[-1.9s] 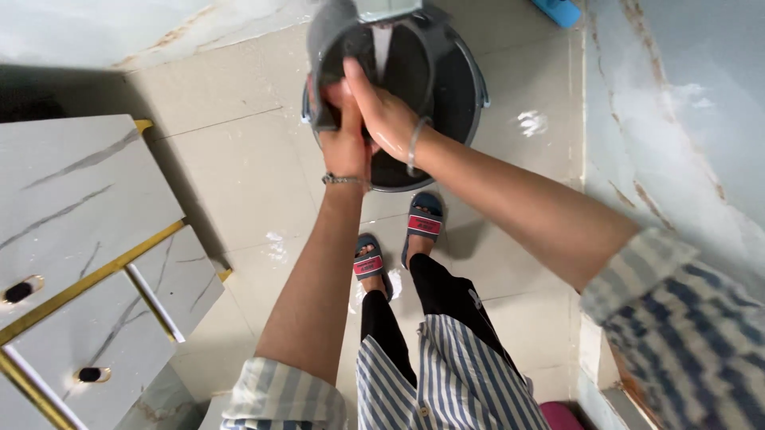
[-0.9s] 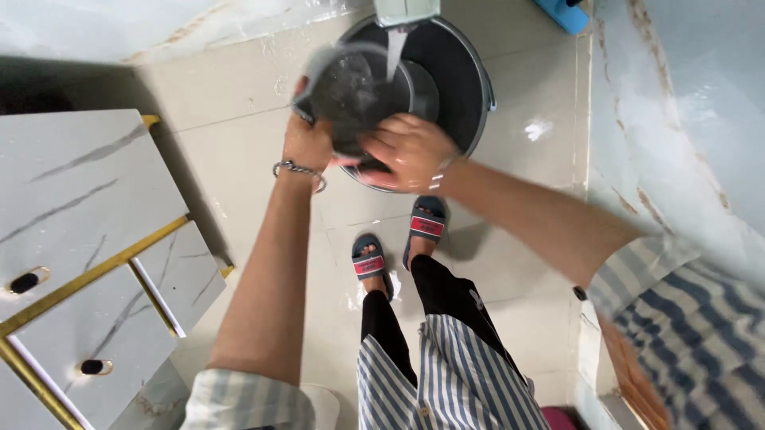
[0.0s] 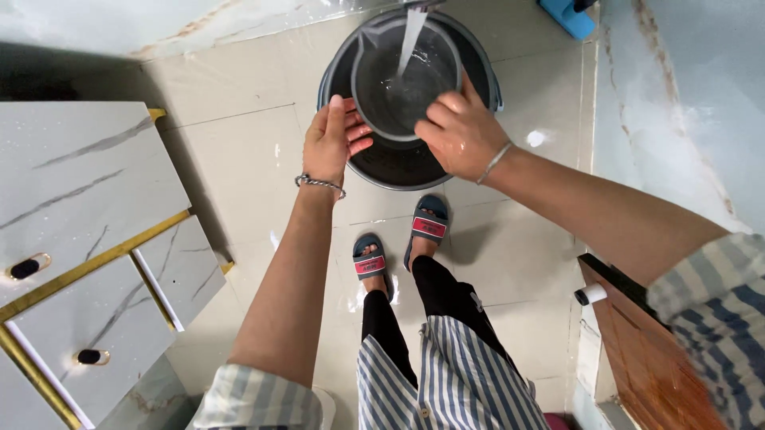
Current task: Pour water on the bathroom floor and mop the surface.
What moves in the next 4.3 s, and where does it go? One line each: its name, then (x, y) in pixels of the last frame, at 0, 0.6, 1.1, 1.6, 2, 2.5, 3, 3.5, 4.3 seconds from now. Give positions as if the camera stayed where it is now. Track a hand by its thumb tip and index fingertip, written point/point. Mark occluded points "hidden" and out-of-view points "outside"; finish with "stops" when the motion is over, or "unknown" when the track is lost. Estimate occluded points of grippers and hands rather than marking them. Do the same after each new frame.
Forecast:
grey plastic mug with handle: (406, 79) (451, 89) (502, 52) (338, 79) (382, 64) (367, 67) (410, 87) (420, 91) (400, 88)
left hand: (339, 97)/(357, 102) (386, 74)/(393, 76) (428, 11)/(438, 13) (289, 64)/(279, 73) (362, 56)/(351, 35) (314, 40)/(340, 24) (326, 43)/(375, 42) (407, 69)/(406, 54) (314, 72)/(342, 51)
right hand: (426, 131)/(428, 130) (458, 137)/(460, 129) (576, 24)/(551, 23) (315, 26)/(328, 43) (411, 16)/(405, 35) (360, 59)/(348, 80) (355, 66)/(369, 62) (391, 64)/(362, 63) (364, 93)/(364, 58)

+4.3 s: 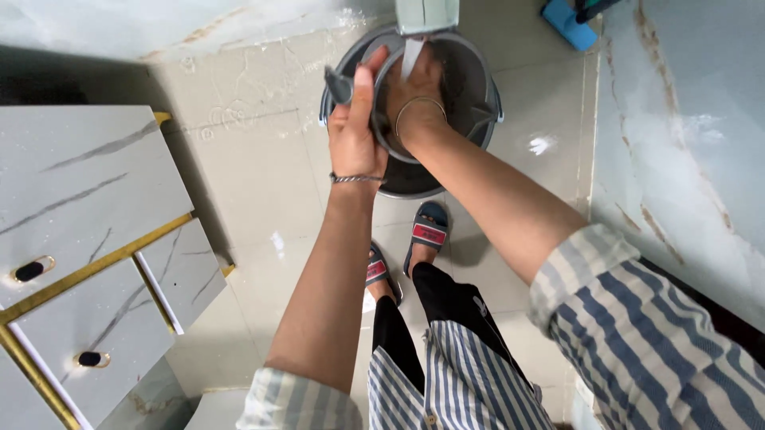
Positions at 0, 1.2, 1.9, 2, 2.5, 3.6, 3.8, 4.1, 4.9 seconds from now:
grey plastic mug with handle: (428, 96) (240, 178) (254, 230) (253, 236) (262, 251) (266, 257) stops
grey flower-patterned bucket: (411, 112) (410, 112) (435, 123) (444, 132) (465, 123) (455, 113) (455, 113) (450, 120) (438, 127)
left hand: (351, 75)/(379, 54) (305, 196)/(286, 166) (293, 235)/(271, 216) (289, 243)/(267, 223) (292, 258)/(273, 239) (291, 266)/(276, 246) stops
right hand: (385, 96)/(389, 59) (427, 195)/(431, 173) (518, 107)/(516, 127) (541, 132)/(529, 144) (564, 176)/(530, 179) (482, 55)/(474, 69) (423, 121)/(435, 108) (440, 204)/(416, 180) (480, 165)/(491, 140)

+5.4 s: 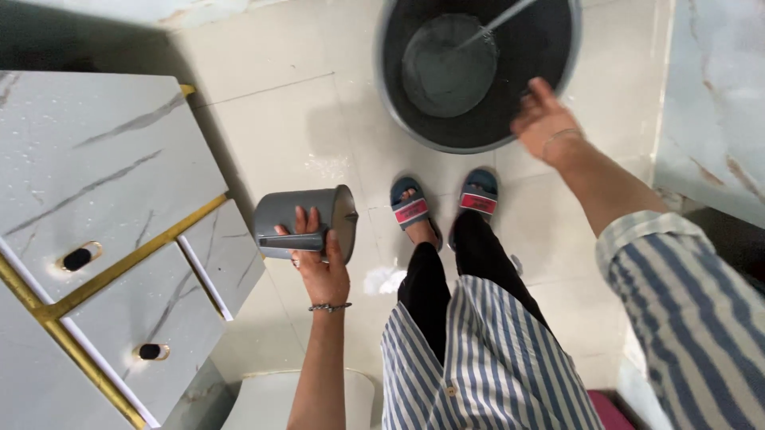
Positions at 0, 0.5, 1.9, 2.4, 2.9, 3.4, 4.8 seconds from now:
grey plastic mug with handle: (306, 225) (309, 234) (305, 238) (306, 239) (306, 238) (306, 236) (403, 168)
grey flower-patterned bucket: (476, 60) (453, 85) (446, 63) (471, 63) (492, 47) (499, 44) (476, 70)
left hand: (333, 236)/(315, 214) (333, 245)/(315, 223) (329, 243)/(311, 225) (329, 243)/(311, 225) (328, 241)/(311, 224) (328, 240)/(311, 222) (381, 195)/(380, 202)
right hand: (529, 134)/(521, 124) (473, 92)/(503, 97) (463, 62)/(494, 71) (600, 34)/(586, 52) (626, 52)/(599, 56) (611, 53)/(587, 63) (437, 173)/(448, 143)

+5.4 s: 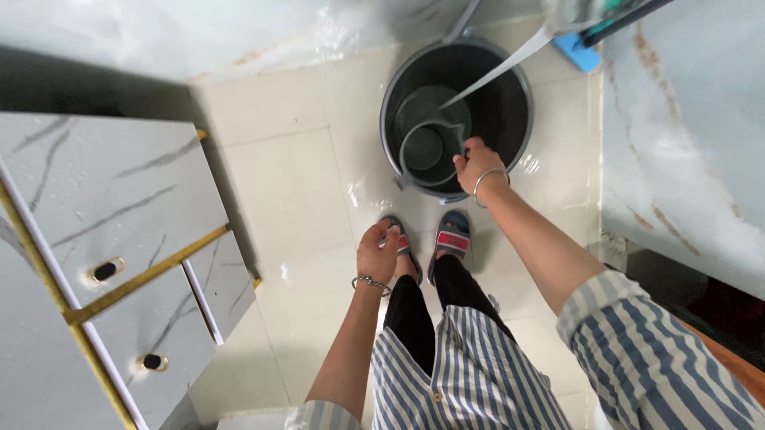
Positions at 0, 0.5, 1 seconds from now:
left hand: (395, 227)/(387, 221) (408, 195)/(399, 184) (446, 186)/(427, 150)

